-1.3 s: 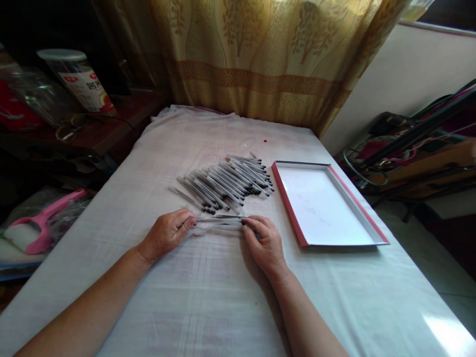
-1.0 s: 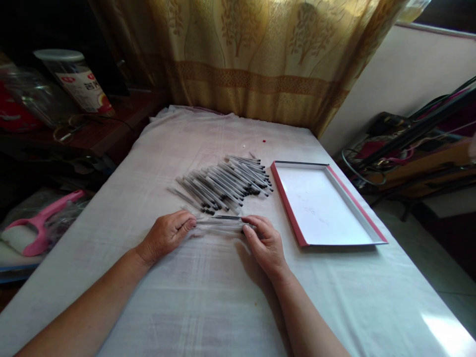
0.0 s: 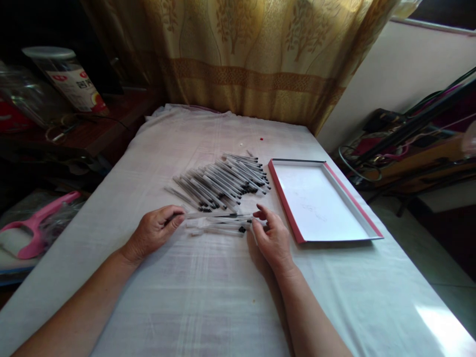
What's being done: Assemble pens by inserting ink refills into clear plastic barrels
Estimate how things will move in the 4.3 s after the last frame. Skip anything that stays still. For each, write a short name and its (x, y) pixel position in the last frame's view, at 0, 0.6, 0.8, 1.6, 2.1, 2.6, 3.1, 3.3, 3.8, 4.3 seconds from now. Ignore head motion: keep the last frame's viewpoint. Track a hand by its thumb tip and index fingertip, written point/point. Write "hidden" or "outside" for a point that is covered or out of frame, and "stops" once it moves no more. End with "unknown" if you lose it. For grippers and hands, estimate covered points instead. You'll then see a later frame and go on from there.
clear plastic pen barrel: (202, 214) (223, 229) (222, 232) (222, 231) (222, 231) hidden hidden hidden hidden hidden
clear plastic pen barrel: (181, 197) (181, 197) (181, 197) (181, 197) (185, 204) (219, 224) stops
left hand: (183, 216)/(184, 217) (204, 234)/(203, 234) (201, 231)/(197, 241) (187, 212)/(190, 207) (178, 202)/(180, 197) (199, 225)/(199, 220) (204, 229)/(205, 225) (204, 230)/(205, 226) (205, 234)/(201, 227) (203, 232)/(200, 225)
right hand: (256, 220)/(253, 209) (243, 226)/(242, 243) (243, 232)/(240, 244) (250, 221)/(243, 217) (249, 221)/(242, 218) (241, 226)/(237, 223) (235, 231)/(231, 232) (236, 230)/(232, 230) (241, 228)/(237, 228) (244, 225)/(241, 223)

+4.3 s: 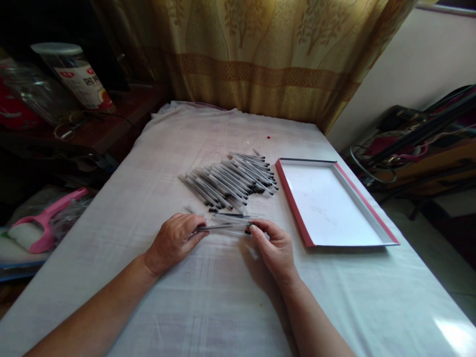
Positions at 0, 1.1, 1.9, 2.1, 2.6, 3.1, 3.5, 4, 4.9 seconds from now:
clear plastic pen barrel: (223, 226) (227, 224) (228, 225) (227, 225) (228, 219) (227, 223) (226, 225) (194, 215) (227, 233)
left hand: (209, 233)/(206, 225) (206, 231)/(207, 222) (204, 228)/(206, 228) (207, 231)/(208, 224) (202, 225)/(202, 227) (203, 228)/(204, 228) (204, 230)/(205, 229) (177, 217)/(177, 217) (210, 236)/(210, 232)
right hand: (251, 227)/(248, 225) (255, 226)/(251, 224) (255, 226)/(252, 224) (255, 224)/(251, 224) (261, 220)/(257, 217) (258, 221)/(253, 216) (253, 224)/(248, 225) (267, 220)/(262, 220) (246, 234)/(246, 248)

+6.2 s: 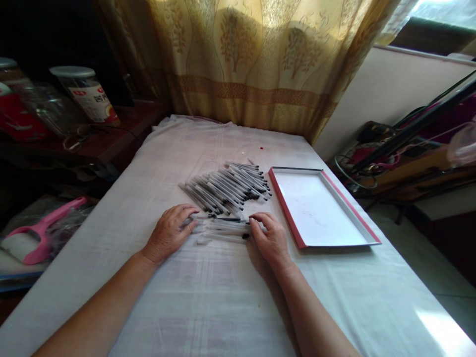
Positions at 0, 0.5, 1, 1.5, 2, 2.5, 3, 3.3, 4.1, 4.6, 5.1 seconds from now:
clear plastic pen barrel: (231, 204) (231, 202) (220, 230) (221, 228) (221, 226) (221, 223) (221, 225) (221, 225) (221, 226) (222, 229) (192, 211)
left hand: (197, 221)/(198, 212) (191, 218)/(196, 215) (198, 227)/(198, 217) (197, 226)/(197, 221) (196, 228)/(196, 229) (198, 228)/(196, 222) (198, 230)/(197, 223) (198, 232)/(198, 221) (195, 226)/(191, 242) (197, 229)/(194, 242) (174, 215)/(173, 222)
right hand: (251, 219)/(247, 219) (245, 210)/(242, 212) (246, 236)/(242, 241) (250, 234)/(245, 229) (249, 231)/(245, 228) (249, 230)/(245, 227) (249, 230)/(245, 228) (249, 230)/(245, 228) (252, 228)/(249, 224) (251, 229)/(245, 224) (267, 221)/(263, 221)

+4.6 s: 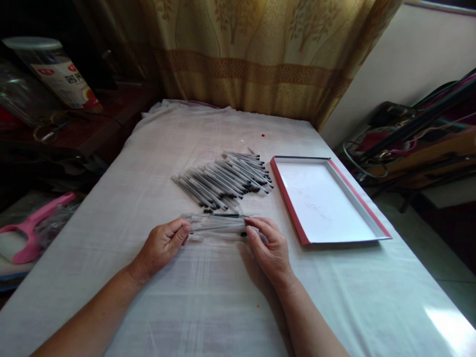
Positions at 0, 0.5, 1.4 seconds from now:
clear plastic pen barrel: (216, 227) (185, 207) (220, 234)
left hand: (189, 227)/(187, 240) (164, 212)/(164, 219) (197, 237)/(198, 234)
right hand: (249, 226)/(243, 221) (267, 216)/(263, 216) (245, 229)/(245, 245)

